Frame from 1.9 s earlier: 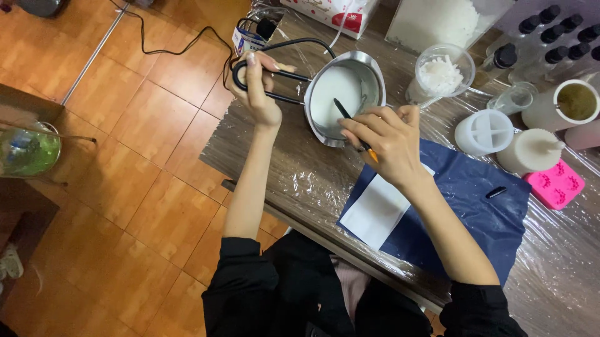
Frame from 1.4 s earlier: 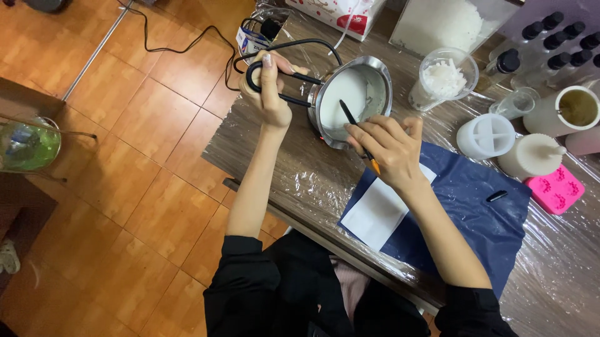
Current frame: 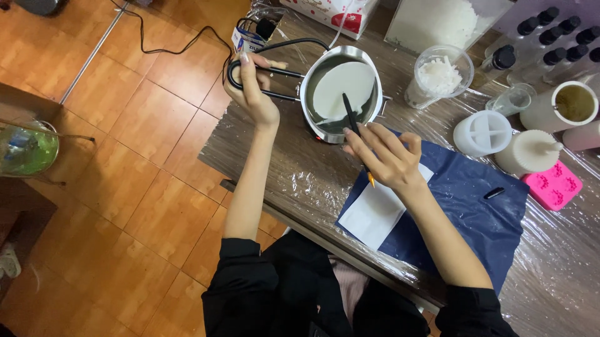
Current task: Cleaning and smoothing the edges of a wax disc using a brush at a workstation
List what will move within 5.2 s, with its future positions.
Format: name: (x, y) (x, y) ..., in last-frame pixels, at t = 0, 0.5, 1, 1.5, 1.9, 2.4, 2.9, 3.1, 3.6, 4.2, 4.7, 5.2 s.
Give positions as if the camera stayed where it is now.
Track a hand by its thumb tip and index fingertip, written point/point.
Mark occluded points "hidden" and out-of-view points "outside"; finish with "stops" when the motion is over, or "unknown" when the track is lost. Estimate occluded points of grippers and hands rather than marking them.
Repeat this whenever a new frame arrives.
steel melting pot with black handle: (341, 95) (333, 98) (348, 116) (383, 156) (410, 180) (411, 206) (395, 199) stops
white wax disc: (343, 91) (340, 69) (353, 99) (405, 142) (444, 169) (434, 196) (425, 193) (425, 191) stops
black brush with orange bristles: (358, 139) (364, 121) (384, 155) (461, 181) (494, 199) (485, 208) (474, 201) (471, 199) stops
left hand: (244, 58)/(269, 69) (239, 57)/(256, 60) (253, 64)/(273, 71) (298, 88)/(319, 101) (335, 113)/(351, 126) (333, 150)/(336, 148) (320, 164)/(321, 160) (320, 164)/(320, 160) (323, 162)/(324, 159) (331, 157)/(333, 154) (300, 169)/(307, 164) (313, 166)/(282, 115)
right hand: (345, 144)/(348, 133) (354, 132)/(351, 113) (380, 169)/(371, 148) (480, 179)/(453, 171) (515, 193)/(486, 188) (502, 198)/(478, 202) (487, 191)/(464, 197) (485, 189)/(461, 194) (484, 186)/(461, 192) stops

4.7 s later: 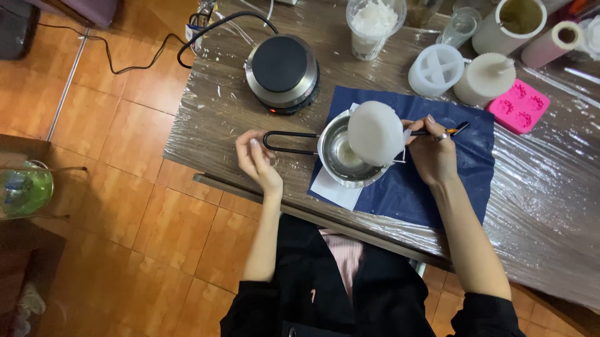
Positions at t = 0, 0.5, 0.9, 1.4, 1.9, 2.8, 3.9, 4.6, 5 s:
white wax disc: (376, 134) (376, 132) (379, 131) (377, 132) (372, 137) (381, 140) (394, 144) (392, 142) (391, 129)
black brush with orange bristles: (424, 133) (421, 133) (425, 134) (426, 134) (420, 139) (424, 138) (434, 137) (436, 139) (435, 134)
left hand: (250, 140)/(257, 134) (270, 138)/(218, 89) (293, 120)/(226, 83) (297, 123)/(223, 81) (293, 123)/(222, 81) (294, 115)/(300, 117) (372, 90)/(371, 53) (359, 91)/(373, 69) (365, 149)/(372, 129)
right hand: (429, 118)/(409, 130) (430, 118)/(411, 128) (435, 120)/(414, 128) (435, 119)/(414, 126) (430, 122)/(408, 128) (438, 121)/(415, 132) (446, 118)/(429, 130) (445, 121)/(428, 131) (448, 125)/(425, 131)

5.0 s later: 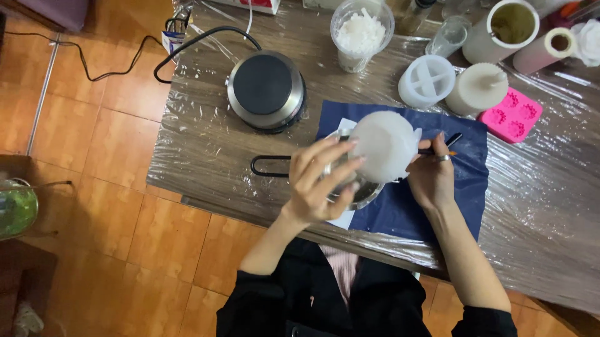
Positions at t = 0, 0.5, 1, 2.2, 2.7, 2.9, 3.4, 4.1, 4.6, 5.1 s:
white wax disc: (382, 147) (372, 149) (371, 156) (375, 166) (370, 164) (371, 165) (377, 169) (347, 171) (345, 174) (334, 170)
black brush with orange bristles: (427, 152) (420, 154) (419, 158) (421, 163) (421, 164) (421, 164) (422, 165) (407, 184) (407, 197) (455, 214)
left hand: (357, 183)/(363, 161) (378, 199)/(380, 172) (377, 202)/(346, 136) (398, 199)/(359, 133) (403, 220)/(361, 137) (405, 213)/(372, 137) (406, 208)/(382, 138) (343, 173)/(339, 120) (321, 159)/(340, 117) (294, 153)/(339, 114)
right hand: (440, 142)/(417, 148) (437, 140)/(409, 148) (434, 144)/(409, 152) (434, 146)/(407, 159) (436, 147)/(408, 160) (435, 147)/(406, 160) (437, 148)/(407, 162) (419, 183)/(388, 181) (402, 204)/(385, 194) (438, 220)/(430, 201)

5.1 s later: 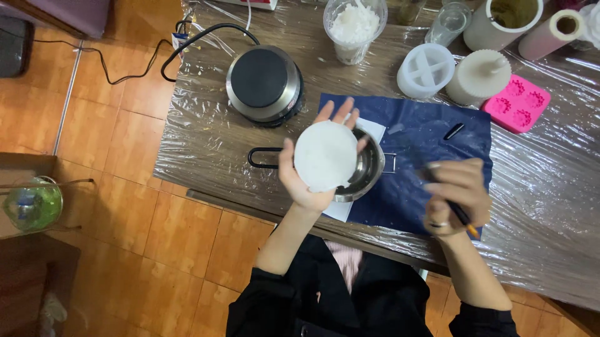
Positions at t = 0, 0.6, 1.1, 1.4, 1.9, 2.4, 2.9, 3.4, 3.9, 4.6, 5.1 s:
white wax disc: (325, 156) (337, 164) (344, 173) (355, 163) (365, 152) (337, 149) (309, 143) (318, 154) (315, 154) (311, 156) (305, 150)
black brush with orange bristles: (450, 200) (404, 154) (397, 153) (404, 143) (425, 113) (444, 113) (396, 133) (368, 152) (369, 153) (377, 153) (392, 156)
left hand: (285, 139)/(331, 100) (293, 148)/(340, 101) (310, 176)/(332, 107) (281, 156)/(291, 97) (355, 158)/(360, 142) (324, 148)/(331, 147) (305, 146)/(301, 134) (315, 158)/(308, 145) (310, 159)/(305, 147) (304, 158)/(299, 144) (298, 152)/(292, 138)
right hand: (431, 206)/(425, 188) (372, 177)/(382, 163) (368, 168)/(391, 165) (376, 155)/(401, 158) (378, 137)/(414, 138) (391, 131)/(420, 141) (361, 177)/(376, 168) (341, 181)/(352, 177) (343, 174)/(348, 174) (356, 171)/(357, 173) (372, 174)/(374, 168)

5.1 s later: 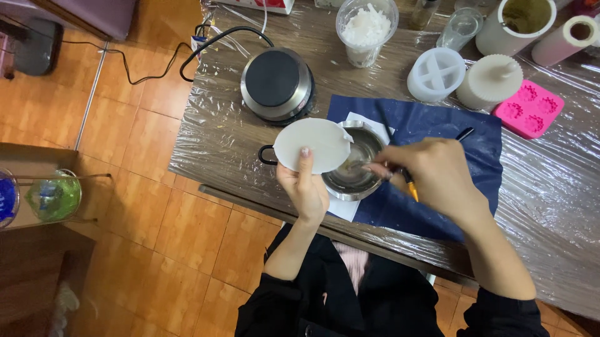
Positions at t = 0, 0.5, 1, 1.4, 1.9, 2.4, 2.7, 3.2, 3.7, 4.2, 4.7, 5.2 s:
white wax disc: (312, 146) (336, 158) (335, 159) (339, 160) (335, 153) (336, 158) (326, 158) (301, 149) (343, 162) (352, 185) (359, 183) (337, 155)
black brush with orange bristles: (397, 154) (408, 131) (406, 135) (407, 135) (406, 137) (404, 139) (411, 138) (390, 151) (394, 131) (394, 137) (437, 180) (408, 177)
left hand: (305, 148)/(300, 135) (331, 159)/(327, 147) (329, 158)/(324, 143) (330, 162)/(325, 147) (326, 151)/(326, 138) (326, 160)/(325, 148) (314, 162)/(314, 146) (282, 150)/(288, 140) (314, 161)/(331, 152) (338, 213)/(353, 183) (323, 230)/(324, 134) (331, 165)/(332, 141)
right hand: (376, 171)/(379, 166) (372, 152)/(376, 148) (368, 159)/(372, 145) (375, 152)/(375, 148) (376, 154)/(372, 152) (376, 156)/(372, 154) (382, 155)/(379, 155) (372, 163)/(373, 167) (355, 167)/(358, 139) (374, 186)/(359, 160) (401, 177)/(377, 182) (368, 155)/(363, 169)

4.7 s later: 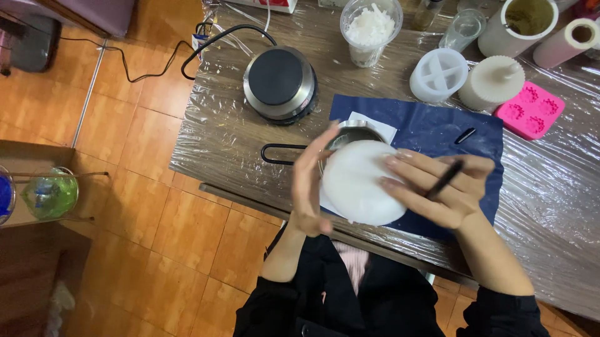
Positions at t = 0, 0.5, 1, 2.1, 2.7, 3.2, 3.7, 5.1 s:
white wax disc: (366, 183) (341, 155) (329, 157) (333, 160) (330, 172) (332, 173) (338, 175) (310, 152)
black brush with orange bristles: (443, 180) (413, 176) (485, 127) (439, 127) (394, 173) (379, 180) (400, 176) (406, 170)
left hand: (330, 229)/(330, 133) (335, 164)/(335, 141) (341, 172)/(319, 142) (311, 173)/(311, 158) (314, 167)/(330, 150) (315, 169)/(318, 153) (341, 187)/(332, 170) (316, 151)/(307, 127)
right hand: (408, 177)/(383, 181) (373, 154)/(369, 168) (468, 177)/(431, 137) (430, 135)/(435, 83) (383, 180)/(366, 176) (354, 204)/(360, 181) (358, 188)/(365, 177) (375, 172)/(367, 164)

